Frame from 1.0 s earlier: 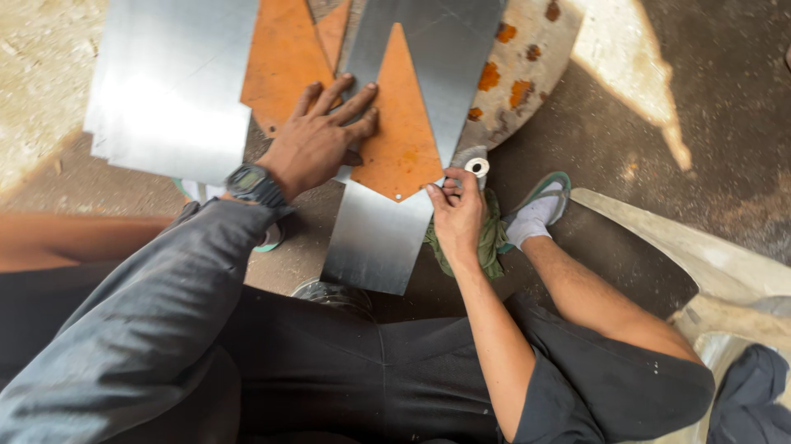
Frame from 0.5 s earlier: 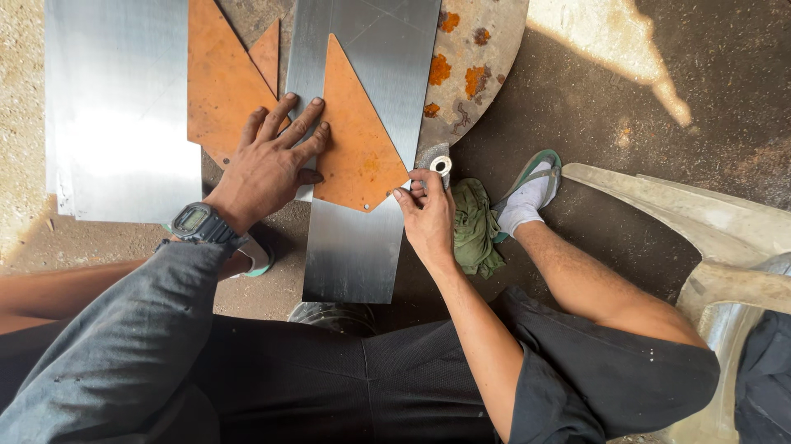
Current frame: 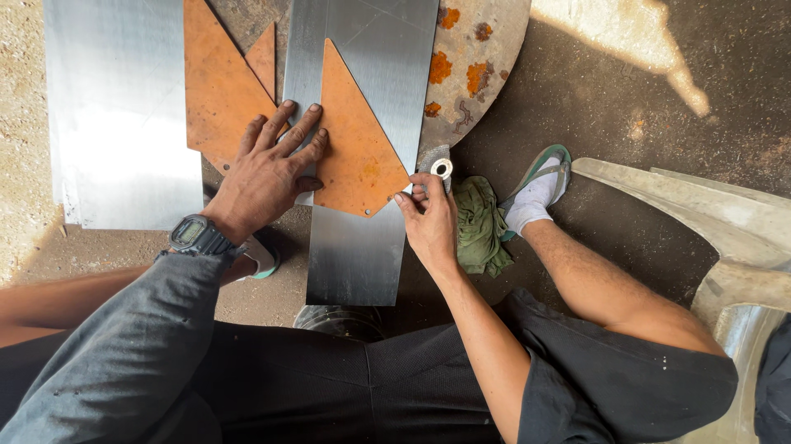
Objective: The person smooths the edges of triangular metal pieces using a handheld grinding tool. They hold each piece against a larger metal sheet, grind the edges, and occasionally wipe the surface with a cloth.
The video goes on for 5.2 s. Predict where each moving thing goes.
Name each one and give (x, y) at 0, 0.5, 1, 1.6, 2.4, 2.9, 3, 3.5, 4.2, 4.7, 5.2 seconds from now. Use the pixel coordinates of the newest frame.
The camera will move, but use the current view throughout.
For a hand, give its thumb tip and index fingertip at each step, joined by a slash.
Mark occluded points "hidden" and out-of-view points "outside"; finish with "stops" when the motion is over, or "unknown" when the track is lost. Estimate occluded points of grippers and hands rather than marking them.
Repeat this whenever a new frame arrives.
grinding disc with metal hub: (439, 168) (439, 166) (439, 167) (436, 168) (376, 213) (332, 222) (316, 218) (319, 219) (417, 208) (414, 195) (368, 232)
left hand: (317, 188)/(327, 138) (318, 187)/(327, 138) (317, 187)/(327, 138) (315, 192)/(324, 137) (311, 198)/(330, 141) (303, 180)/(319, 141) (302, 178)/(319, 143) (303, 173)/(320, 143) (306, 171)/(324, 142) stops
right hand: (397, 196)/(410, 179) (398, 197)/(410, 180) (397, 196)/(411, 179) (395, 197)/(409, 180) (384, 221)/(383, 215) (359, 233)/(353, 230) (344, 230)/(339, 228) (344, 232)/(338, 230) (402, 218)/(420, 188) (398, 199)/(421, 178) (354, 237)/(377, 215)

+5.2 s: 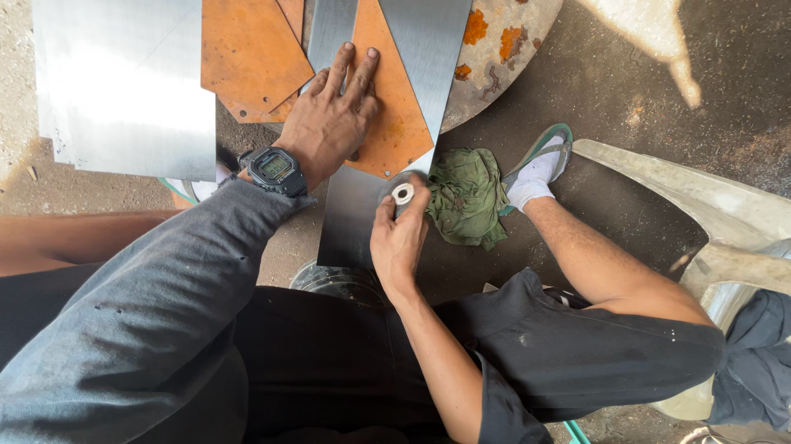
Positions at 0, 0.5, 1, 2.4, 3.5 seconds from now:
orange triangular template: (389, 105) (390, 101) (377, 100) (241, 15) (424, 129)
long steel sheet strip: (399, 76) (399, 76) (399, 76) (400, 37) (409, 26)
grinding disc with metal hub: (402, 194) (437, 165) (464, 212) (447, 165) (487, 168)
left hand: (344, 129)/(368, 95) (344, 129)/(366, 95) (327, 117)/(380, 92) (213, 73)/(181, 2) (386, 139)/(402, 106)
right hand: (387, 198)/(411, 176) (423, 167)/(450, 146) (434, 221)/(429, 215) (427, 176)/(418, 174) (438, 185)/(451, 166)

